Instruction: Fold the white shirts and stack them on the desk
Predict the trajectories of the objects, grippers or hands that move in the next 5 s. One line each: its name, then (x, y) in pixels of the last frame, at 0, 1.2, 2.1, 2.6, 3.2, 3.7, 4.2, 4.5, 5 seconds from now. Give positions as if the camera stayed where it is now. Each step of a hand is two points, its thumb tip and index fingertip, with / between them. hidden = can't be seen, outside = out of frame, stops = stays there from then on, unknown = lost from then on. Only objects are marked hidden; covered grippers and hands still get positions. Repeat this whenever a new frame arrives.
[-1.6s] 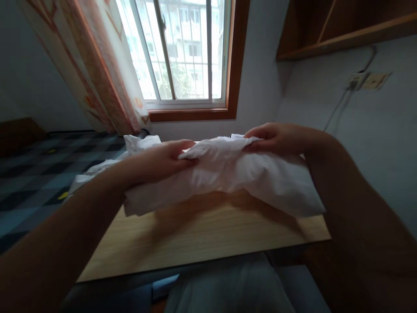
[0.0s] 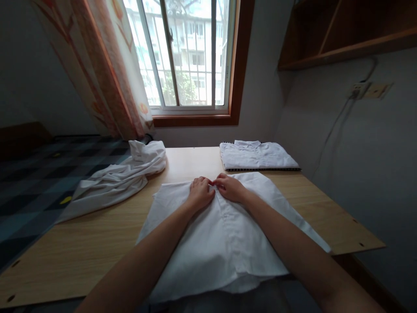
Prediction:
white long-sleeved shirt: (225, 230) (226, 228) (226, 229) (225, 228) (223, 217) stops
left hand: (212, 190)/(212, 186) (216, 186)/(217, 188) (217, 187)/(216, 189) (209, 181)/(209, 183) (219, 195)/(222, 198) (222, 197)/(221, 199) stops
right hand: (218, 187)/(211, 186) (219, 180)/(221, 184) (220, 190)/(222, 190) (222, 183)/(223, 185) (223, 171)/(223, 171) stops

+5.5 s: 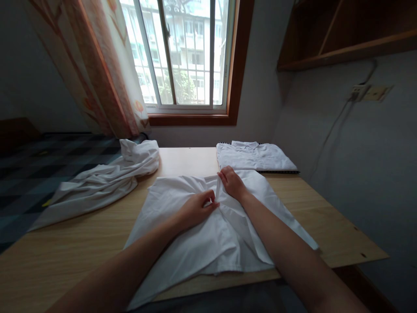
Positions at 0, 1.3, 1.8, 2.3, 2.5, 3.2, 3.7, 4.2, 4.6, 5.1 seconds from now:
white long-sleeved shirt: (217, 226) (214, 224) (212, 226) (205, 216) (209, 236) (201, 228) (176, 165) (182, 205) (180, 201) (207, 196)
left hand: (218, 204)/(212, 206) (180, 177)/(173, 173) (186, 181)/(179, 169) (186, 177)/(182, 183) (180, 174)/(179, 177) (134, 154)/(133, 150) unknown

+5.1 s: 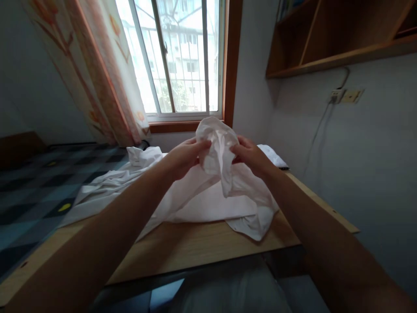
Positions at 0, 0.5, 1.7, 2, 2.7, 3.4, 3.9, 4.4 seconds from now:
white long-sleeved shirt: (208, 187) hidden (216, 202) (217, 207) (211, 203) (218, 214) (221, 230) (232, 235)
left hand: (213, 143)/(215, 146) (232, 170)/(223, 117) (211, 198)/(200, 167) (205, 206)/(199, 205) (140, 178)/(146, 178) (205, 207)/(202, 211) (188, 254)/(188, 256) (202, 208)/(201, 196)

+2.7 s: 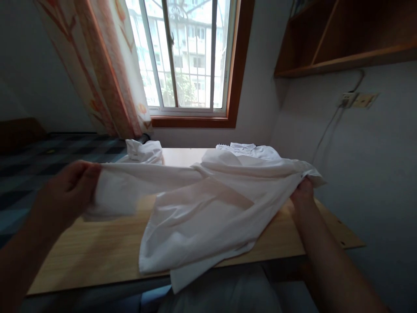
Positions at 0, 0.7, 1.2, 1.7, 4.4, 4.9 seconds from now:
white long-sleeved shirt: (208, 204) (215, 216) (219, 233) (229, 240) (183, 238) (115, 206)
left hand: (133, 174)/(141, 174) (202, 207)/(199, 212) (181, 261)/(180, 262) (199, 209)/(199, 196) (181, 211)/(191, 199) unknown
right hand: (302, 166)/(297, 164) (306, 167)/(297, 164) (297, 165)/(287, 164) (300, 166)/(286, 165) (244, 158)/(241, 161) (249, 172)/(246, 173)

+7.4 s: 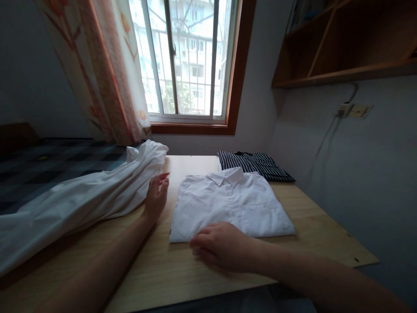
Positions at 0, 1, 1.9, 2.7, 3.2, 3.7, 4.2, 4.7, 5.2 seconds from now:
white collared button-up shirt: (229, 206) (217, 240) (218, 241) (217, 241) (217, 240) (217, 238) (218, 234) (217, 234) (214, 224)
right hand: (197, 248)/(193, 246) (224, 213)/(221, 204) (221, 193)/(222, 197) (219, 192)/(222, 196) (217, 201)/(216, 198) (221, 190)/(224, 191) (226, 182)/(228, 183) (227, 184)/(228, 185) (230, 171)/(232, 172)

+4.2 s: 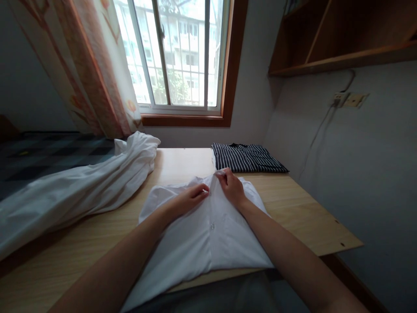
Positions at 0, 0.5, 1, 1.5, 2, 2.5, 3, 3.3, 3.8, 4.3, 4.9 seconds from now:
white collared button-up shirt: (208, 226) (208, 226) (205, 216) (198, 209) (201, 199) (202, 198) (203, 199) (203, 200) (202, 199) (201, 198) (201, 190)
left hand: (208, 194)/(209, 196) (209, 197)/(207, 200) (198, 189)/(201, 189) (191, 187)/(197, 190) (199, 208)/(202, 204) (205, 199)/(210, 197) (206, 199)/(211, 199) (206, 199)/(208, 198) (206, 199)/(206, 201) (197, 194)/(201, 194) (203, 203)/(214, 198)
right hand: (219, 175)/(220, 175) (219, 176)/(220, 177) (222, 163)/(224, 164) (217, 174)/(216, 162) (213, 201)/(208, 200) (220, 191)/(219, 195) (221, 189)/(219, 194) (220, 191)/(218, 195) (206, 210)/(209, 203) (210, 197)/(218, 203) (225, 180)/(226, 185)

